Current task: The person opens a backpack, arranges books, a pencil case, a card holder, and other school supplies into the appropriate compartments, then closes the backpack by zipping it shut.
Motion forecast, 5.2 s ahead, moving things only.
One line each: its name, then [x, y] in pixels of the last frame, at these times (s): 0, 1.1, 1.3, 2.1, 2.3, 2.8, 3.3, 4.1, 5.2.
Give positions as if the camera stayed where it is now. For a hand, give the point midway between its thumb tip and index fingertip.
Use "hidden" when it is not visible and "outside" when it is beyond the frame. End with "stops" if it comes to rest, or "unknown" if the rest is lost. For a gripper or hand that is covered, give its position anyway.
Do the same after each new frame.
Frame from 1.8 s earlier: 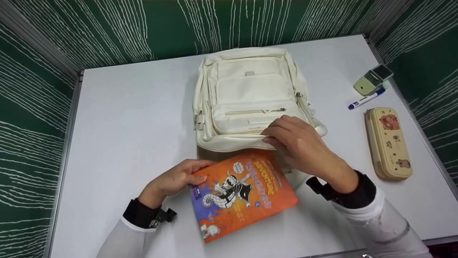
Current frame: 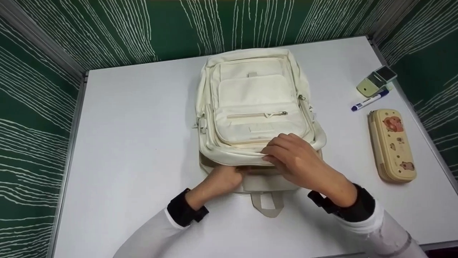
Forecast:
cream backpack: [256, 120] [253, 119] [251, 121] [246, 125] [245, 125] [246, 123] [248, 123] [252, 121] [252, 122]
right hand: [272, 155] [282, 167] [294, 153] [316, 115] [315, 118] [312, 132] [303, 147] [291, 164] [285, 167]

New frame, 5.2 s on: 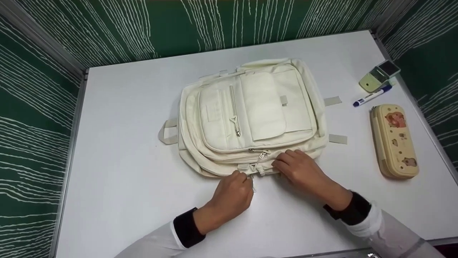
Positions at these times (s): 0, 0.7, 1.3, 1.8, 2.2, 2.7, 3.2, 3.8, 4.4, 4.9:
left hand: [257, 184] [255, 186] [246, 183] [220, 183] [192, 169] [180, 156] [188, 181] [218, 207] [242, 199] [256, 193]
right hand: [285, 164] [288, 164] [285, 165] [284, 165] [286, 164] [289, 164] [300, 155] [312, 136] [317, 119] [315, 110]

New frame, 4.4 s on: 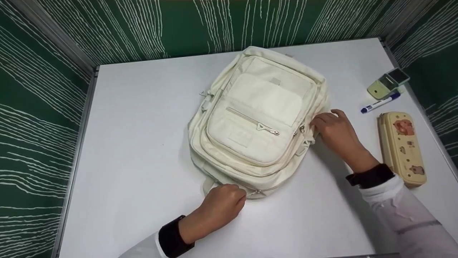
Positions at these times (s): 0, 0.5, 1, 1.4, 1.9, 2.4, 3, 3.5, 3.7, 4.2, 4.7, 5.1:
left hand: [249, 200] [263, 195] [265, 192] [260, 189] [232, 179] [216, 168] [205, 169] [216, 183] [218, 185] [225, 185] [219, 177] [209, 162]
right hand: [326, 124] [323, 115] [282, 171] [283, 175] [286, 174] [295, 174] [313, 168] [324, 159] [323, 155] [310, 162] [276, 173] [276, 175]

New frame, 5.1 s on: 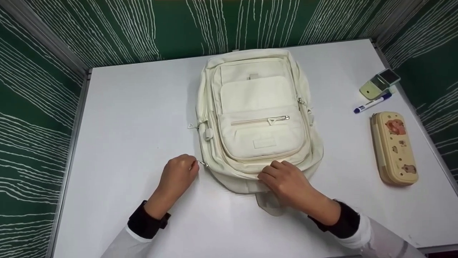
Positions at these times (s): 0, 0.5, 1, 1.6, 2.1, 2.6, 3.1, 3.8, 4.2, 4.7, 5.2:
cream backpack: [258, 120] [257, 120] [257, 119] [257, 120] [258, 120] [255, 122] [251, 124] [248, 124] [246, 124] [245, 123] [246, 121]
left hand: [204, 164] [202, 144] [199, 128] [201, 128] [260, 163] [269, 176] [258, 182] [239, 180] [231, 181] [216, 177] [205, 160]
right hand: [271, 176] [271, 176] [273, 177] [283, 175] [298, 169] [282, 176] [280, 177] [322, 122] [316, 119] [314, 130] [309, 144]

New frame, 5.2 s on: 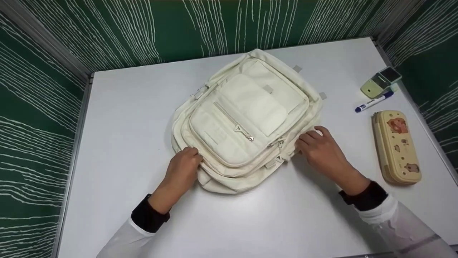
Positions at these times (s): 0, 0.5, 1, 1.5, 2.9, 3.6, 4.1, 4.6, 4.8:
left hand: [206, 162] [199, 148] [194, 132] [194, 126] [258, 167] [257, 165] [243, 159] [214, 156] [210, 156]
right hand: [310, 144] [301, 155] [289, 162] [286, 164] [282, 165] [282, 166] [284, 164] stops

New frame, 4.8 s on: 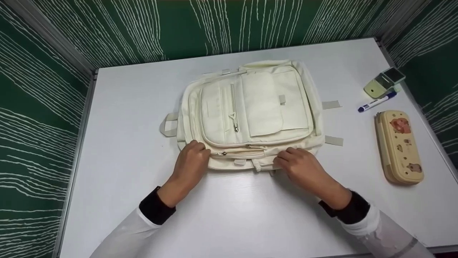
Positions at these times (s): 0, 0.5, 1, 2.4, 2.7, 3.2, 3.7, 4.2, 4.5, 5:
left hand: [214, 152] [198, 146] [202, 161] [252, 190] [260, 191] [266, 188] [264, 182] [243, 182] [231, 177] [227, 181]
right hand: [290, 160] [293, 160] [303, 155] [318, 129] [318, 123] [310, 143] [279, 183] [287, 181] [294, 178] [310, 168]

